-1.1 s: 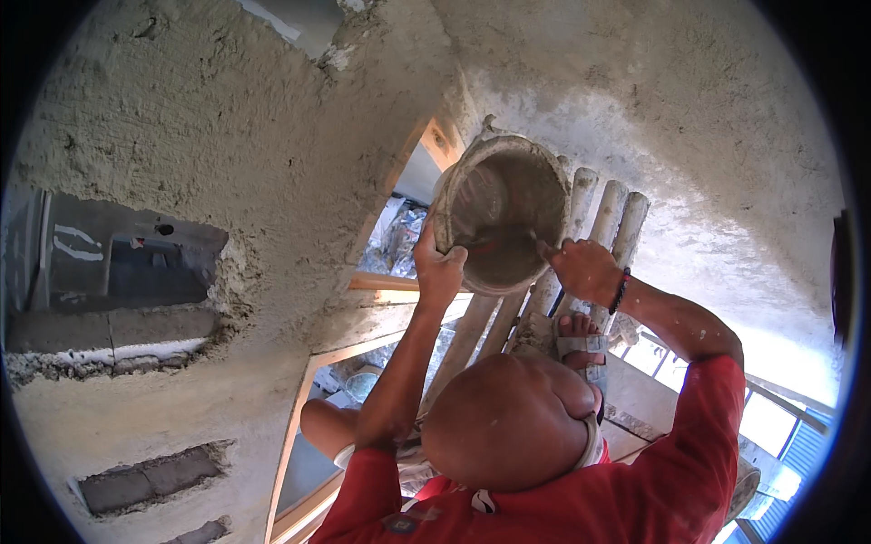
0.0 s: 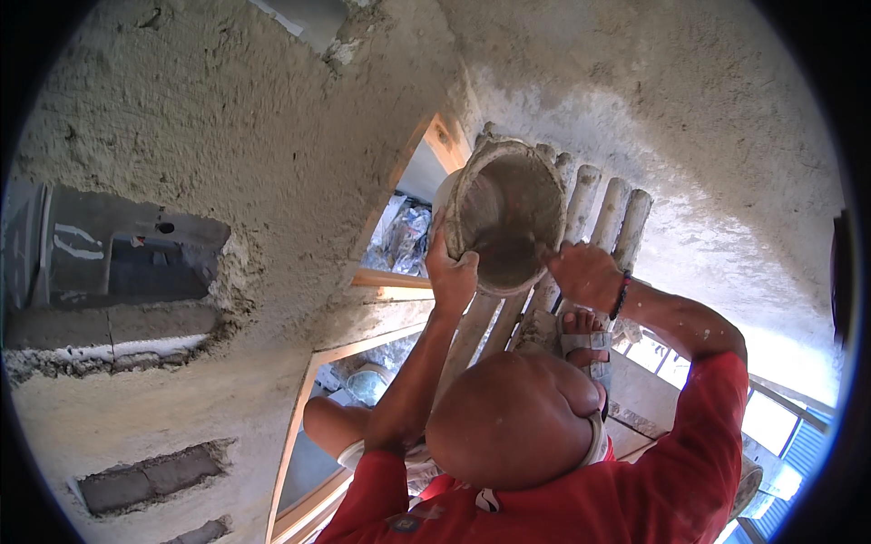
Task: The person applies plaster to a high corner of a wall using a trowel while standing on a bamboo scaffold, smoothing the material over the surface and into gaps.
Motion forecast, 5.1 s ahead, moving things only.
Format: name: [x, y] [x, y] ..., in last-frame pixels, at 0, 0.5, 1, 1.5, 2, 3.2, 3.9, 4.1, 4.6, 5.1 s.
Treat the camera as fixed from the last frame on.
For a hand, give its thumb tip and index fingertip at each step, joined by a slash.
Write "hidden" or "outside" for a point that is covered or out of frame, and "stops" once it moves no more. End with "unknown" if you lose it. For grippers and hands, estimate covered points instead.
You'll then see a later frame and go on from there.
mortar-stained plastic bucket: [501, 218] [502, 214] [506, 208] [521, 212] [491, 212] [475, 249] [615, 203] [606, 201] stops
wooden-handled trowel: [536, 248] [537, 248] [553, 220] [560, 235] [511, 255] [615, 190] [665, 214] [659, 205] [646, 204] [633, 185]
left hand: [470, 254]/[451, 213] [483, 258]/[461, 213] [482, 259]/[468, 214] [475, 263]/[476, 211] [454, 254]/[440, 222] [447, 299]/[435, 272] [580, 242]/[566, 216] [574, 240]/[558, 224] [534, 256]/[511, 254] [360, 359]/[322, 338]
right hand: [563, 268]/[548, 246] [558, 266]/[545, 243] [570, 241]/[560, 218] [571, 236]/[558, 233] [551, 267]/[526, 264] [606, 242]/[617, 216] [684, 242]/[675, 215] [681, 233]/[670, 207] [658, 211]/[653, 203] [643, 182]/[643, 175]

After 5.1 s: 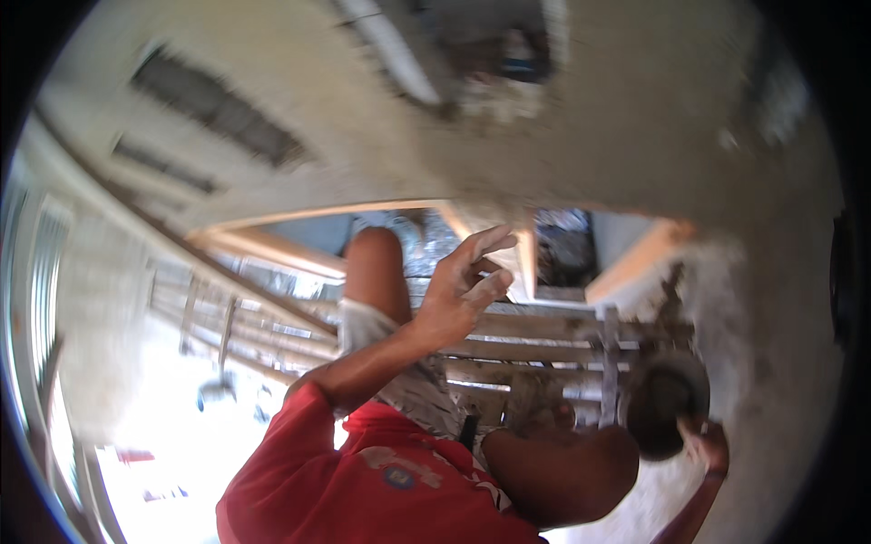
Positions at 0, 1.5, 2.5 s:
long wooden screed board: [170, 249] [177, 266] [393, 256]
left hand: [505, 276]/[500, 229] [119, 214]/[95, 214] [241, 253]/[256, 233]
right hand: [689, 434]/[693, 431] [664, 293]/[666, 260] [567, 276]/[552, 271]

